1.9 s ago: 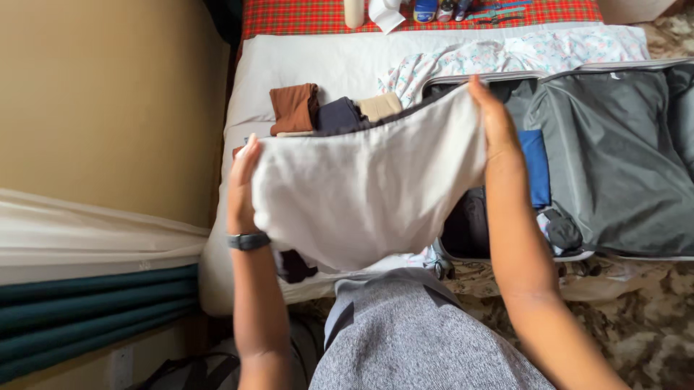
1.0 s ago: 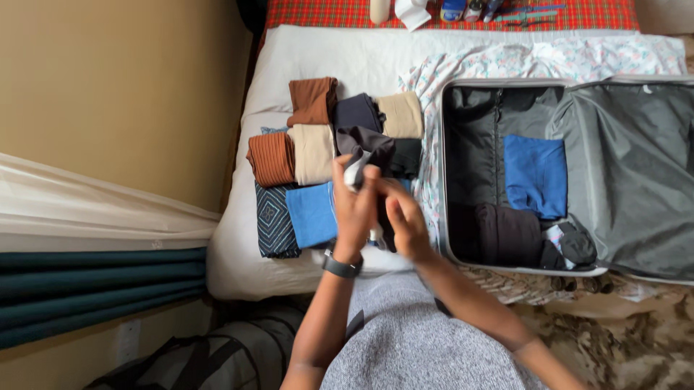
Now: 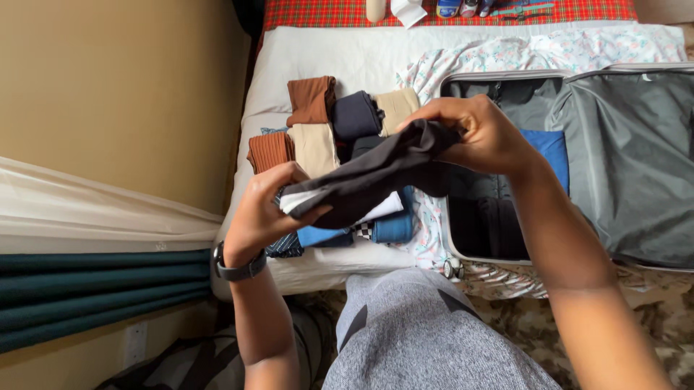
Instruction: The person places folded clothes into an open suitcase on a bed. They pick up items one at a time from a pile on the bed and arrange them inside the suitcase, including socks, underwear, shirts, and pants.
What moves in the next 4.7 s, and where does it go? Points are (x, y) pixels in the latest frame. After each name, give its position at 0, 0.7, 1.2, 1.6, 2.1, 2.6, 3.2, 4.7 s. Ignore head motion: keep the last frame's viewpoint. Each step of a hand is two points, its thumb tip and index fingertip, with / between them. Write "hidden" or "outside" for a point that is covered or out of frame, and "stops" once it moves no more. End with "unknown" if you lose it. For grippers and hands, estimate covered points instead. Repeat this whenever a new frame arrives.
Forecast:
black and white garment: (369, 177) (362, 186) (347, 142) (351, 145) (381, 137) (382, 169) (380, 112) (350, 213)
left hand: (325, 204)/(305, 186) (314, 169)/(318, 153) (341, 132)/(321, 142) (375, 152)/(326, 118) (391, 163)/(364, 123) (392, 213)/(380, 175) (357, 153)/(344, 136) (352, 241)/(348, 250)
right hand: (415, 150)/(403, 123) (385, 125)/(381, 113) (355, 149)/(368, 133) (363, 166)/(369, 128) (394, 170)/(400, 108) (383, 170)/(381, 141) (381, 115)/(379, 92) (355, 196)/(360, 189)

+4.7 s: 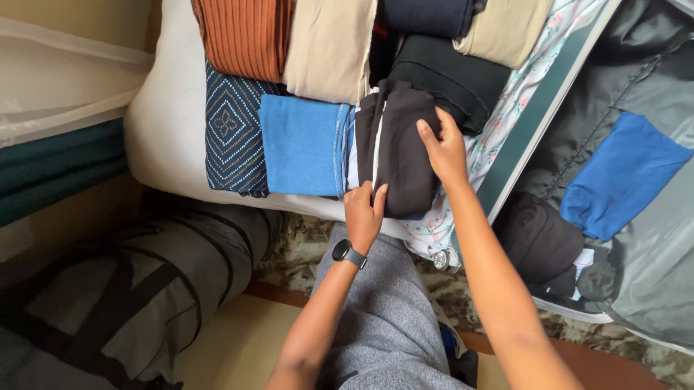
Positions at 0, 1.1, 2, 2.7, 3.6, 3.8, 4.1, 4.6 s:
black and white garment: (399, 148) (388, 154) (413, 219) (582, 166) (558, 163) (569, 144) (565, 136) (591, 152)
left hand: (386, 191)/(375, 195) (402, 151)/(382, 139) (429, 200)/(417, 187) (603, 274)/(585, 243) (574, 177)/(561, 153) (563, 195)/(558, 165) (574, 221)/(571, 190) (536, 261)/(540, 253)
right hand: (422, 130)/(431, 113) (406, 156)/(416, 146) (433, 245)/(444, 214) (634, 174)/(625, 169) (596, 189)/(616, 176) (577, 161)/(597, 140) (561, 141)/(590, 118) (575, 197)/(609, 173)

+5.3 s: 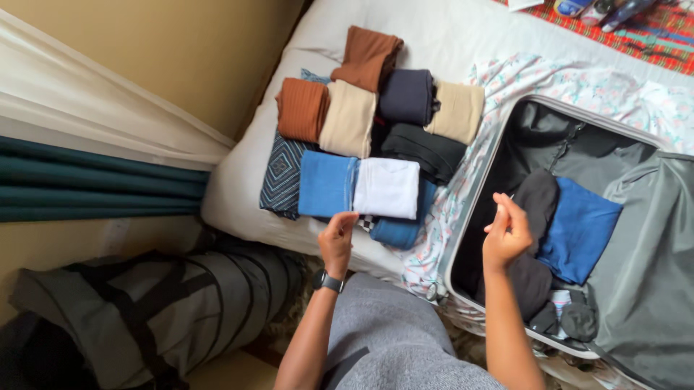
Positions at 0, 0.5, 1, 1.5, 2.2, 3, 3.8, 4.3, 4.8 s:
rust-orange ribbed garment: (301, 109) (301, 109) (301, 109) (301, 109) (317, 97) (419, 178) (496, 330) (521, 300) (529, 277)
left hand: (353, 219)/(354, 213) (340, 143)/(330, 149) (336, 95)/(338, 85) (327, 86)/(336, 75) (316, 110)/(326, 98) (458, 198)/(457, 191) (493, 302)/(561, 257) (538, 258)/(545, 212) (486, 242)/(473, 205)
right hand: (501, 205)/(503, 195) (457, 193)/(452, 198) (429, 220)/(431, 216) (426, 242)/(430, 232) (426, 237)/(429, 228) (443, 264)/(500, 205) (471, 339)/(487, 273) (515, 279)/(515, 250) (509, 274)/(513, 246)

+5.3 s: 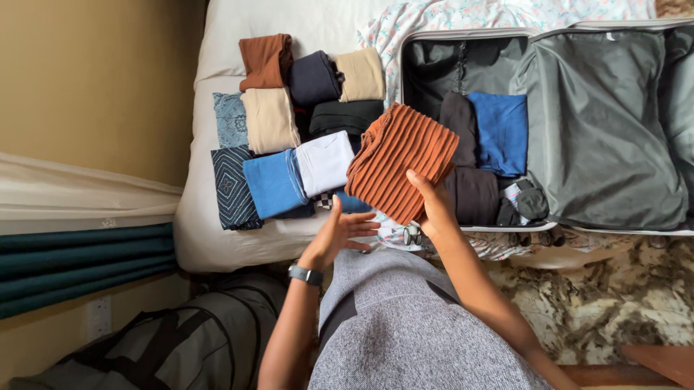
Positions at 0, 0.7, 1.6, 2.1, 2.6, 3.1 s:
rust-orange ribbed garment: (401, 163) (367, 211) (364, 217) (373, 219) (466, 163) (419, 141)
left hand: (333, 197)/(371, 213) (310, 194)/(351, 190) (319, 203)/(345, 193) (352, 206)/(342, 194) (349, 204)/(348, 201) (320, 240)/(317, 239)
right hand: (414, 177)/(412, 164) (388, 212)/(389, 199) (386, 210)/(372, 204) (387, 215)/(384, 207) (471, 160)/(481, 152) (438, 131)/(433, 137)

